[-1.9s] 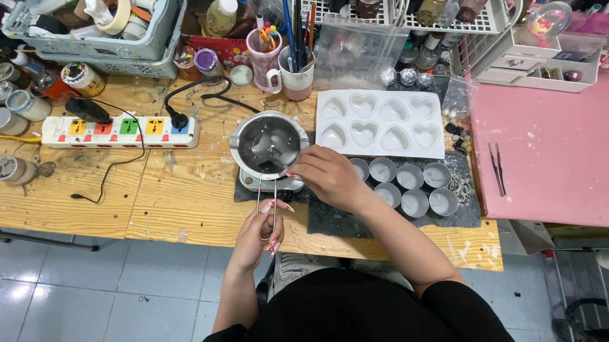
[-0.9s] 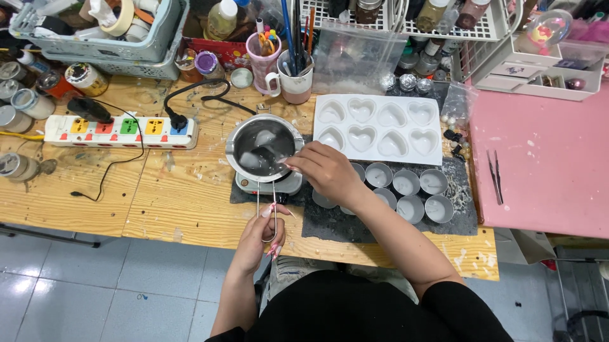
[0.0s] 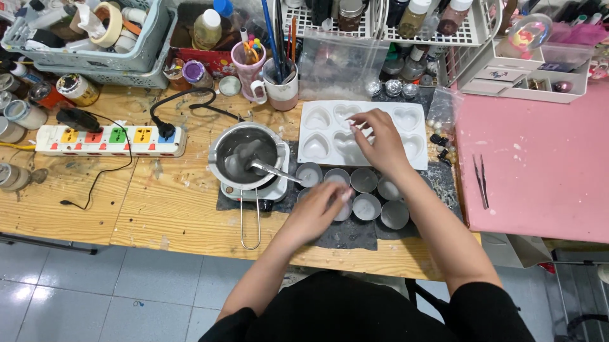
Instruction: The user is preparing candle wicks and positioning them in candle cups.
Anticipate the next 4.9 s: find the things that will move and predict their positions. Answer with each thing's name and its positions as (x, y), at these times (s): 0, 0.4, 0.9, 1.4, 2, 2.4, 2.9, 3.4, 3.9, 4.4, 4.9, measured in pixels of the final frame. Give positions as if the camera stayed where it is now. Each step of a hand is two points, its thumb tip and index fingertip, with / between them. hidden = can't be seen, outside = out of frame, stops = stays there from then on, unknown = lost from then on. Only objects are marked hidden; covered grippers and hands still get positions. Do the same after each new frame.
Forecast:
white silicone heart mold: (364, 134) (364, 134) (364, 134) (364, 134) (364, 134) (360, 133) (359, 131) (359, 131) (359, 131) (366, 129) (389, 132)
left hand: (348, 196)/(345, 191) (337, 156)/(325, 138) (343, 161)/(329, 138) (346, 166)/(331, 146) (346, 161)/(332, 138) (349, 160)/(332, 137) (352, 162)/(332, 138) (350, 165)/(331, 138) (351, 166)/(335, 138) (348, 156)/(338, 142) (365, 132)/(353, 118)
right hand: (353, 131)/(352, 120) (318, 126)/(321, 113) (312, 112)/(314, 109) (264, 141)/(258, 132) (350, 114)/(357, 102) (353, 109)/(362, 101) (344, 107)/(342, 93) (299, 120)/(310, 117) (297, 125)/(307, 118) (313, 111)/(321, 117) (360, 109)/(356, 113)

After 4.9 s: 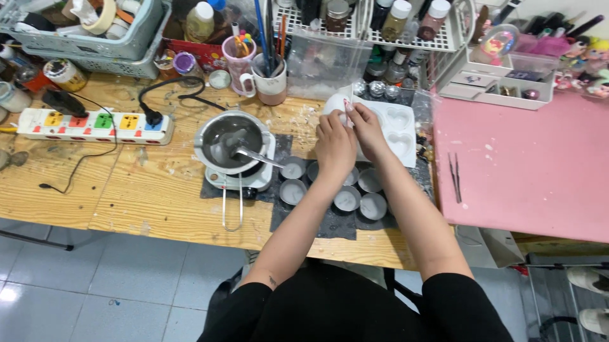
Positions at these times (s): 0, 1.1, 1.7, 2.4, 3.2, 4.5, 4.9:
white silicone heart mold: (373, 130) (371, 126) (372, 126) (369, 130) (358, 132) (356, 125) (359, 124)
left hand: (350, 127)/(339, 114) (339, 104)/(332, 113) (334, 107)/(336, 114) (332, 110)/(333, 112) (341, 142)/(327, 124) (327, 134)/(323, 113) (360, 145)/(349, 133)
right hand: (347, 108)/(343, 112) (358, 122)/(343, 113) (354, 105)/(348, 108) (341, 137)/(345, 121) (285, 136)/(278, 124) (411, 128)/(420, 124) (418, 131)/(426, 129)

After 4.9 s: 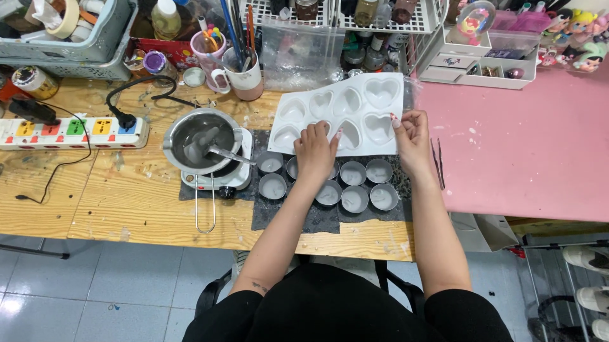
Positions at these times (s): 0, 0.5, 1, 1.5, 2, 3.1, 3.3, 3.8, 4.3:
white silicone heart mold: (337, 116) (336, 119) (336, 129) stops
left hand: (337, 138)/(325, 126) (327, 144)/(325, 139) (323, 146)/(321, 145) (325, 146)/(319, 143) (322, 149)/(318, 143) (332, 158)/(326, 154) stops
right hand: (395, 120)/(403, 117) (393, 127)/(402, 122) (370, 138)/(373, 120) (344, 163)/(334, 147) (348, 161)/(338, 147) (344, 110)/(342, 108) (341, 111)/(341, 110) stops

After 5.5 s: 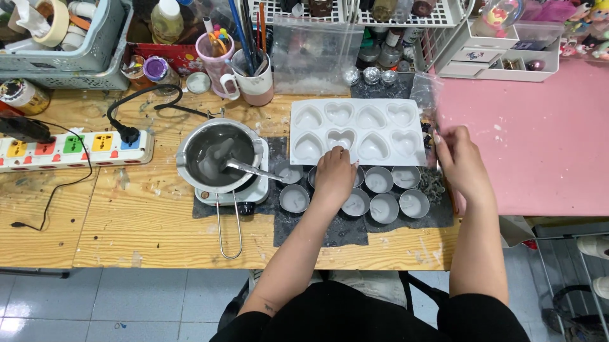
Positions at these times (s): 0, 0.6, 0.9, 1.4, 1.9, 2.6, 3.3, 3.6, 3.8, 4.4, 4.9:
metal tweezers: hidden (387, 113) (381, 115) (388, 111) (262, 139) (414, 132) (315, 115) (314, 106) (319, 96) (271, 118) (407, 111)
left hand: (356, 164)/(347, 156) (358, 166)/(347, 157) (358, 166)/(347, 156) (359, 166)/(347, 156) (356, 161)/(350, 150) (369, 185)/(348, 157) (346, 163)/(320, 139) (346, 164)/(319, 139) (346, 165)/(319, 140) (345, 166)/(317, 140) (344, 172)/(320, 147)
right hand: (437, 139)/(442, 136) (383, 109)/(388, 111) (378, 112)/(382, 116) (387, 107)/(390, 110) (258, 142)/(263, 138) (417, 129)/(421, 131) (310, 119)/(315, 113) (313, 106)/(319, 107) (319, 94)/(324, 93) (274, 119)/(274, 115) (403, 106)/(412, 101)

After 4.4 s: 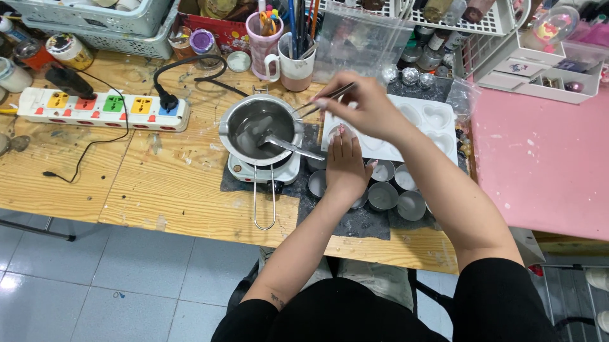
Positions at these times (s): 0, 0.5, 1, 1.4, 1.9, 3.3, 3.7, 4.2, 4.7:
metal tweezers: (324, 100) (451, 114) (440, 146) (417, 148) (419, 148) (431, 155) (420, 150) (433, 151) (422, 152)
left hand: (373, 163)/(350, 133) (371, 168)/(351, 141) (381, 169)/(377, 147) (395, 185)/(393, 161) (392, 183)/(386, 156) stops
right hand: (322, 103)/(322, 99) (447, 109)/(457, 105) (437, 141)/(447, 139) (413, 149)/(420, 145) (416, 147)/(420, 146) (427, 153)/(434, 153) (417, 146)/(429, 152) (431, 146)/(448, 141) (418, 147)/(433, 138)

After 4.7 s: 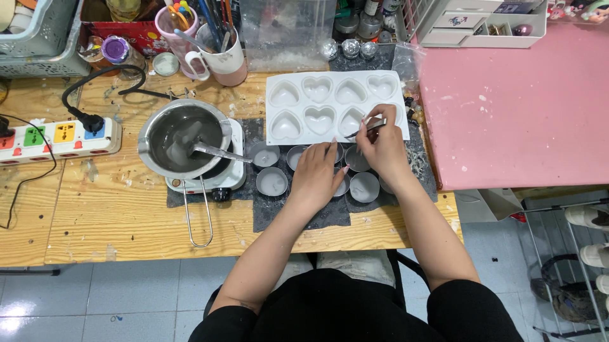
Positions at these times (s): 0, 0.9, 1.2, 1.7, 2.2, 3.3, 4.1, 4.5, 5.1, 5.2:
metal tweezers: (365, 129) (401, 130) (415, 133) (434, 107) (421, 107) (412, 118) (364, 92) (325, 83) (331, 90) (330, 92)
left hand: (344, 170)/(333, 138) (352, 164)/(349, 141) (355, 170)/(359, 161) (324, 199)/(332, 179) (178, 164)/(171, 162) (326, 208)/(323, 186) (346, 169)/(326, 137) stops
right hand: (361, 125)/(374, 114) (384, 129)/(399, 117) (403, 124)/(419, 114) (433, 100)/(449, 96) (418, 103)/(435, 92) (409, 113)/(423, 99) (362, 87)/(374, 80) (320, 80)/(329, 70) (327, 92)/(333, 76) (324, 96)/(329, 85)

